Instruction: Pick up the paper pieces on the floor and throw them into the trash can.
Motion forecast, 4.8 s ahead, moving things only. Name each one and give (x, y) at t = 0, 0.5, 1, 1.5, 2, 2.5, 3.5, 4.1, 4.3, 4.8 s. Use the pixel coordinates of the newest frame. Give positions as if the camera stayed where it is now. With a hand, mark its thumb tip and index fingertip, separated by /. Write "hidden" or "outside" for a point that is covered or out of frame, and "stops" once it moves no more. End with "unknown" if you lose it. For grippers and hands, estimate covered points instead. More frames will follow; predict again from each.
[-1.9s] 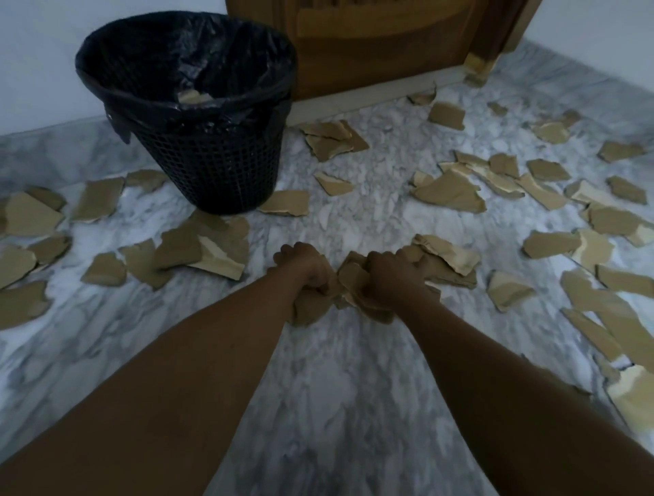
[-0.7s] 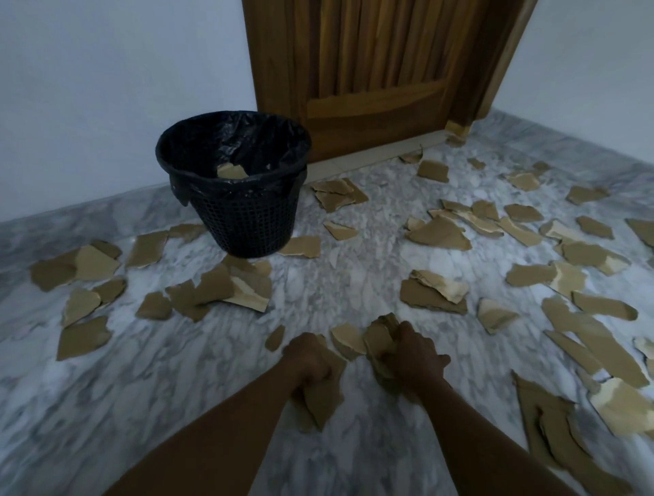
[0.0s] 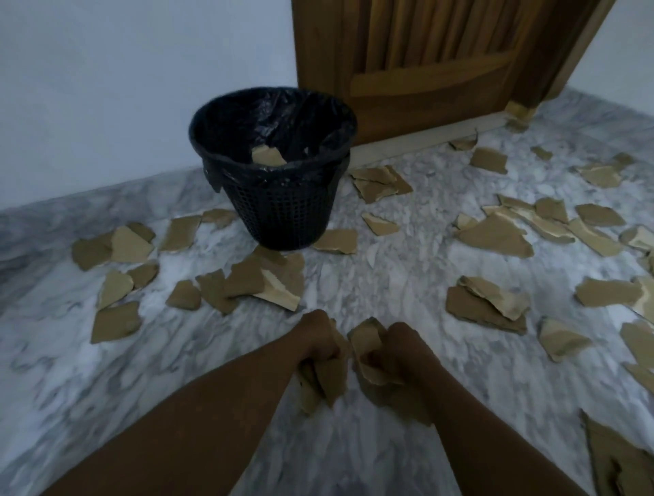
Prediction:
bunch of brown cardboard scraps: (323, 373) (254, 102) hidden hidden hidden hidden hidden hidden hidden hidden
bunch of brown cardboard scraps: (380, 366) (300, 95) hidden hidden hidden hidden hidden hidden hidden hidden
stack of flat cardboard scraps: hidden hidden outside outside (1, 438) (71, 333) (114, 338) (119, 340) (121, 336) (61, 281)
bunch of tan cardboard scraps: (114, 287) (114, 287) (114, 287) (114, 287) (112, 286) (112, 268) (118, 236) (114, 247) (134, 235) (148, 274)
left hand: (334, 346)/(331, 343) (252, 27)/(241, 16) (136, 129)/(110, 103) outside outside (63, 301)/(58, 311) (102, 319)/(100, 319) (106, 328)/(105, 316) (107, 322)/(100, 315) (49, 266)/(36, 277)
right hand: (367, 347)/(383, 342) (316, 55)/(315, 66) (167, 59)/(169, 70) (45, 253)/(71, 235) (105, 275)/(125, 262) (78, 271)/(108, 258) (95, 234)/(116, 229) (96, 250)/(102, 224) (111, 230)/(129, 224) (134, 272)/(138, 251)

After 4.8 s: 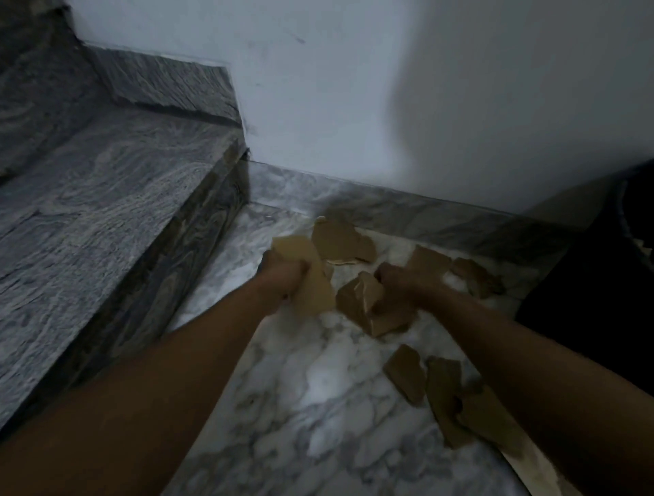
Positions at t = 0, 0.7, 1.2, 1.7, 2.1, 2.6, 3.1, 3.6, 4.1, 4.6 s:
stack of flat cardboard scraps: (305, 274) (336, 258) (350, 259) (368, 260) (401, 408) (406, 422) (425, 415) (366, 492) outside (411, 408)
bunch of tan cardboard scraps: (370, 304) (343, 319) (396, 322) (462, 325) (486, 417) (523, 437) (523, 438) (512, 417) (473, 389) (506, 413)
left hand: (307, 260)/(288, 256) (352, 250)/(314, 233) unknown
right hand: (369, 308)/(377, 276) (367, 304)/(367, 290) unknown

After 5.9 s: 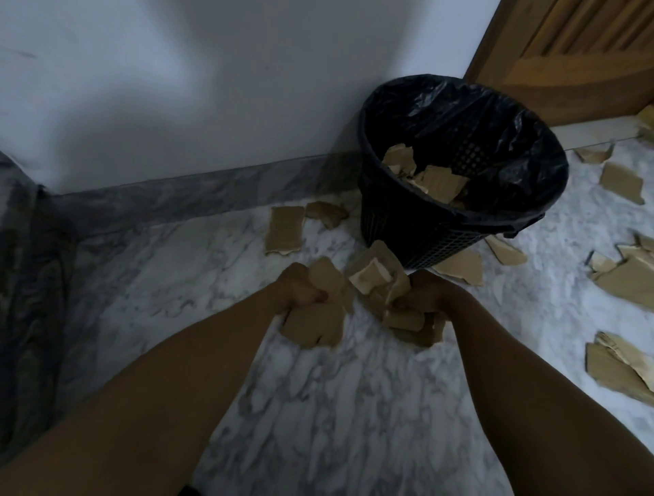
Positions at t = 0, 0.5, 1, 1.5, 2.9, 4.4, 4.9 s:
stack of flat cardboard scraps: (319, 305) (264, 250) (274, 227) (274, 221) (248, 236) (276, 274) (261, 74)
bunch of tan cardboard scraps: (393, 295) (342, 334) (351, 262) (312, 272) (297, 322) (305, 237) (320, 74)
left hand: (331, 295)/(311, 280) (258, 234)/(259, 239) (262, 212)/(256, 219) (282, 222)/(262, 227) (250, 226)/(242, 231) (267, 260)/(257, 265) (268, 55)/(252, 67)
right hand: (390, 305)/(396, 297) (343, 350)/(345, 337) (345, 265)/(346, 262) (309, 276)/(305, 266) (287, 324)/(294, 285) (311, 245)/(315, 246) (329, 85)/(332, 98)

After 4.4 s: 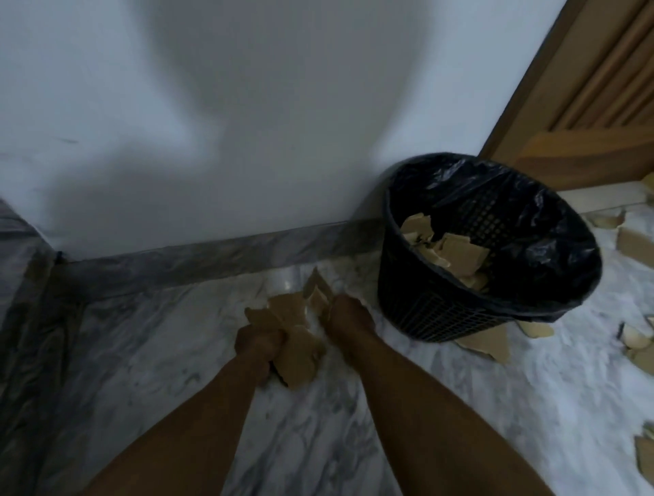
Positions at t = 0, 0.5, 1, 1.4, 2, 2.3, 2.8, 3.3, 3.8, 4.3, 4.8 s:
black mesh trash can: (483, 248) (483, 248) (483, 248) (479, 257) outside outside outside outside outside stops
stack of flat cardboard scraps: (289, 341) (296, 163) (478, 206) (444, 245) hidden hidden hidden hidden hidden hidden hidden
bunch of tan cardboard scraps: (320, 299) (351, 158) (514, 205) (484, 251) hidden hidden hidden hidden hidden hidden hidden
stack of torn cardboard pieces: (486, 343) (486, 343) (486, 343) (486, 343) (486, 343) (486, 343) (486, 343) (493, 339) (475, 309) (438, 270) (511, 264)
bunch of pale cardboard pieces: (535, 328) (535, 328) (535, 328) (535, 328) (535, 328) (535, 328) (535, 328) (535, 328) (529, 315) (538, 324) (575, 356)
left hand: (282, 327)/(270, 331) (304, 146)/(286, 154) (527, 124)/(495, 148) (409, 206)/(368, 194) (622, 144)/(602, 144) outside outside (524, 332)/(504, 303) (496, 310)/(478, 288) (459, 270)/(433, 251) (531, 259)/(508, 241)
right hand: (329, 313)/(332, 312) (363, 174)/(365, 186) (535, 158)/(532, 177) (588, 241)/(621, 250) outside outside outside outside (526, 327)/(532, 306) (525, 328)/(549, 317) (563, 353)/(579, 352)

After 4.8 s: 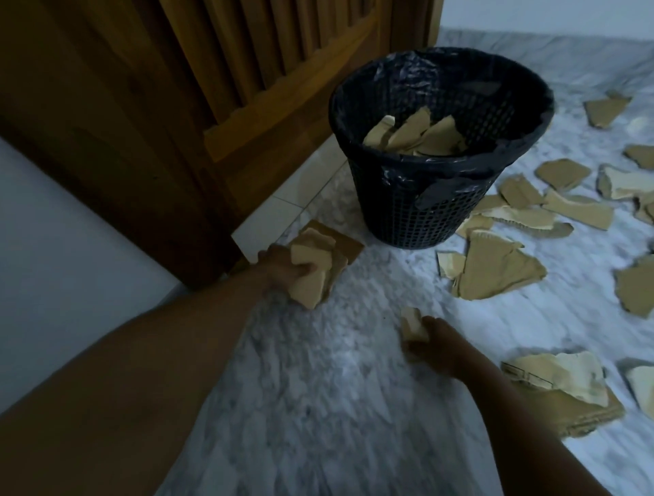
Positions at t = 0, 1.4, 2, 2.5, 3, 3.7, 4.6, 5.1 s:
stack of torn cardboard pieces: (310, 274) (301, 277) (302, 266) (326, 239) (342, 270) (478, 411) (558, 449) (433, 347)
bunch of pale cardboard pieces: (414, 333) (412, 335) (413, 334) (408, 332) (402, 328) (571, 370) (528, 290) (495, 287)
left hand: (316, 264)/(292, 251) (310, 277)/(288, 226) (309, 257)/(291, 227) (333, 230)/(323, 217) (343, 262)/(316, 238) (484, 388)/(482, 377) (562, 419)/(526, 365) (428, 327)/(414, 295)
right hand: (401, 343)/(418, 318) (407, 341)/(416, 320) (406, 339)/(422, 319) (405, 340)/(413, 326) (401, 345)/(414, 320) (590, 393)/(573, 377) (522, 292)/(528, 276) (498, 298)/(501, 279)

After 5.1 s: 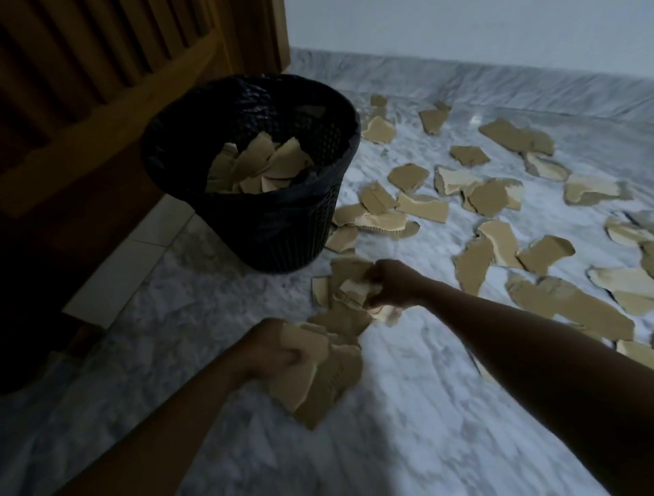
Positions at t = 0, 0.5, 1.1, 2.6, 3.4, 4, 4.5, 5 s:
black mesh trash can: (257, 171) (257, 171) (257, 171) (353, 2) (466, 18) (441, 67) (437, 74) (437, 74)
stack of torn cardboard pieces: (315, 370) (355, 334) (380, 326) hidden hidden hidden hidden hidden
bunch of pale cardboard pieces: (363, 295) (412, 299) (433, 265) hidden hidden hidden hidden hidden
left hand: (302, 355)/(289, 323) (357, 312)/(339, 277) (368, 307)/(353, 294) outside (398, 23)/(401, 23) (400, 40)/(384, 50) (357, 172)/(350, 163) (351, 211)/(343, 208)
right hand: (366, 305)/(367, 285) (412, 304)/(416, 288) (435, 258)/(437, 253) (425, 16)/outside (497, 48)/(505, 26) (475, 74)/(473, 83) (395, 203)/(400, 201) (381, 229)/(388, 225)

